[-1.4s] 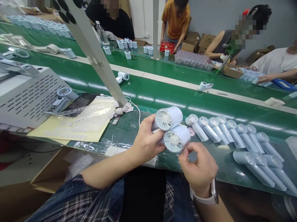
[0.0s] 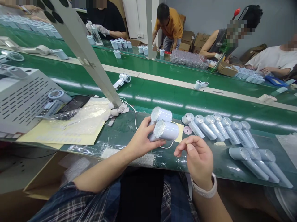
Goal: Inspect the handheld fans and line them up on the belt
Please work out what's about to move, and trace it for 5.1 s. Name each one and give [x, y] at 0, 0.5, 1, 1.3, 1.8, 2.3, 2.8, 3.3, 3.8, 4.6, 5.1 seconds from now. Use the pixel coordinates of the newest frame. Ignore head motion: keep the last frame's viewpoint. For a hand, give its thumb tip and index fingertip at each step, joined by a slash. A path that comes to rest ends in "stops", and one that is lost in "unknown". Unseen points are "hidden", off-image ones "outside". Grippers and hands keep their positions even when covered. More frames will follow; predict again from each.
light blue handheld fan: [164, 131] [164, 132] [165, 132] [165, 132] [144, 121] [141, 118] [163, 148] [154, 133] [133, 122] [136, 123] [131, 126]
light blue handheld fan: [160, 117] [162, 117] [163, 117] [163, 117] [151, 119] [148, 117] [175, 128] [165, 128] [145, 117] stops
white charging cable: [162, 147] [166, 148] [168, 150] [168, 150] [157, 148] [158, 146] [134, 127] [137, 129] [141, 155] [141, 152] [143, 153]
left hand: [165, 142]/[164, 128] [167, 142]/[165, 129] [167, 143]/[165, 131] [167, 143]/[165, 132] [151, 121]/[150, 119] [143, 116]/[148, 117] [162, 155]/[167, 136] [149, 132]/[162, 128] [114, 119]/[143, 123] [117, 121]/[145, 125] [108, 126]/[143, 129]
right hand: [187, 143]/[186, 145] [193, 143]/[188, 143] [193, 156]/[201, 138] [192, 154]/[203, 135] [186, 118]/[190, 107] [184, 101]/[180, 94] [165, 143]/[163, 131] [177, 129]/[176, 129] [149, 154]/[147, 152] [151, 148]/[147, 154] [156, 143]/[156, 154]

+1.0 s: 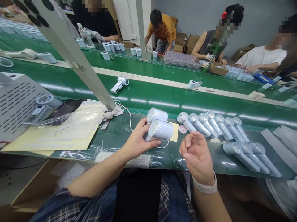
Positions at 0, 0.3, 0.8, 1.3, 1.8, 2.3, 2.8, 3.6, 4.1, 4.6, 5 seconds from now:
light blue handheld fan: [159, 131] [159, 132] [138, 122] [135, 119] [157, 146] [148, 132] [125, 122] [128, 123] [123, 127] [97, 120] [130, 140]
light blue handheld fan: [156, 117] [156, 117] [146, 120] [143, 118] [169, 127] [158, 127] [139, 116] [141, 117] [139, 119] [114, 112] [144, 140]
white wiping cloth: hidden hidden [148, 125] [148, 125] [148, 125] [148, 125] [148, 125] [148, 125] [148, 125] [148, 125] [155, 125]
white charging cable: [160, 147] [160, 148] [152, 147] [155, 146] [128, 128] [132, 130] [137, 155] [136, 152] [138, 153] [129, 127] [129, 127]
left hand: [161, 141]/[160, 130] [161, 142]/[160, 131] [145, 121]/[145, 119] [138, 117]/[142, 118] [155, 154]/[160, 135] [143, 132]/[156, 128] [105, 120]/[136, 123] [108, 122]/[139, 126] [99, 128]/[136, 129] [74, 121]/[114, 123] [117, 134]/[140, 146]
right hand: [185, 152]/[192, 134] [184, 150]/[194, 131] [179, 117]/[182, 106] [178, 101]/[174, 94] [158, 142]/[157, 130] [172, 128]/[171, 128] [144, 153]/[142, 152] [145, 148]/[142, 154] [151, 143]/[151, 154] [161, 133]/[159, 128] [163, 125]/[160, 125]

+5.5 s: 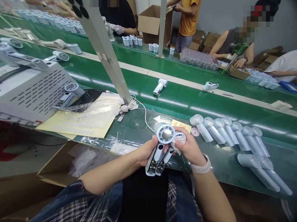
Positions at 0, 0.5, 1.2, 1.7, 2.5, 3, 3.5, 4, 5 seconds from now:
light blue handheld fan: [159, 148] [159, 152] [152, 146] [155, 137] [159, 127] [161, 127] [158, 128] [159, 129] [184, 101]
light blue handheld fan: [170, 152] [171, 159] [164, 149] [189, 145] [190, 138] [188, 138] [187, 141] [186, 139] [193, 139]
light blue handheld fan: [160, 86] [160, 86] [160, 86] [160, 86] [160, 86] [160, 86] [160, 86] [160, 86] [186, 92]
white wiping cloth: [179, 139] [180, 139] [174, 121] [179, 121] stops
left hand: [154, 135]/[164, 153] [157, 136]/[164, 159] [148, 131]/[157, 150] [163, 143]/[168, 133] [166, 140]/[164, 128] [166, 140]/[165, 129] [163, 134]/[162, 128] [164, 135]/[163, 131] [188, 104]/[183, 103]
right hand: [174, 141]/[171, 131] [180, 133]/[167, 125] [175, 114]/[177, 109] [184, 158]/[179, 143] [184, 147]/[183, 139] [184, 146]/[183, 139] [184, 146]/[181, 141] [184, 145]/[181, 140] [193, 140]/[188, 137]

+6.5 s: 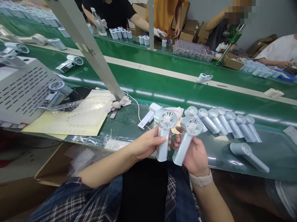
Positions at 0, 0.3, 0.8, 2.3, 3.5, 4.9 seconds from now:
light blue handheld fan: [164, 133] [168, 133] [171, 134] hidden [147, 140] [189, 158]
light blue handheld fan: [187, 138] [191, 138] [191, 136] [210, 152] [154, 146] [185, 132]
left hand: [168, 139]/[170, 135] [168, 134]/[172, 130] [169, 138]/[174, 125] unknown
right hand: [190, 133]/[180, 134] [199, 133]/[184, 136] [197, 130]/[189, 127] [203, 157]/[206, 134] [158, 127]/[159, 119] [194, 173]/[185, 145]

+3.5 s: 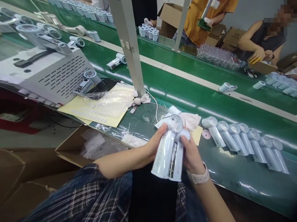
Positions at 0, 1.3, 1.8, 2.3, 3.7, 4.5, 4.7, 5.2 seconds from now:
light blue handheld fan: [167, 145] [204, 173] [221, 169] [237, 165] [205, 156] [188, 144] [172, 145] [174, 144]
light blue handheld fan: [178, 155] [208, 146] [240, 167] [282, 194] stops
white wiping cloth: [190, 120] [190, 120] [190, 120] [190, 120] [190, 120] [190, 120] [190, 120] [189, 126]
clear plastic bottle: hidden hidden [96, 84] [131, 84] [62, 74] [93, 78] stops
left hand: [165, 122]/[182, 128] [198, 144]/[198, 129] [108, 89]/[95, 79] [129, 95]/[122, 73] [97, 88]/[81, 80] [172, 138]/[173, 132] [179, 147]/[176, 147] [179, 147]/[176, 145]
right hand: [181, 135]/[179, 125] [214, 194]/[202, 158] unknown

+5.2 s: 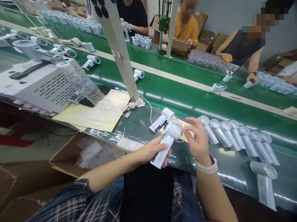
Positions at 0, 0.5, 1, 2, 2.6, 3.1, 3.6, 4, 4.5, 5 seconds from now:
light blue handheld fan: [167, 143] [155, 132] [166, 147] [163, 144] [201, 154] [236, 166] [289, 185] stops
light blue handheld fan: [138, 75] [138, 75] [138, 75] [138, 75] [138, 75] [138, 75] [138, 75] [161, 81] [163, 98] [173, 109]
white wiping cloth: [180, 125] [167, 130] [178, 142] [187, 121] stops
white charging cable: [151, 121] [151, 121] [151, 121] [151, 121] [151, 121] [151, 121] [151, 121] [161, 132] [161, 132] [163, 136]
left hand: [171, 144]/[169, 144] [158, 132]/[158, 132] [172, 147]/[169, 145] [166, 145]/[167, 143] [181, 163]/[187, 154] [178, 152]/[180, 148] [164, 122]/[160, 117] [160, 88]/[156, 80] [154, 103]/[154, 94] [167, 123]/[162, 119]
right hand: [185, 129]/[182, 131] [165, 130]/[165, 129] [182, 135]/[181, 136] [191, 114]/[187, 111] [200, 156]/[205, 137] unknown

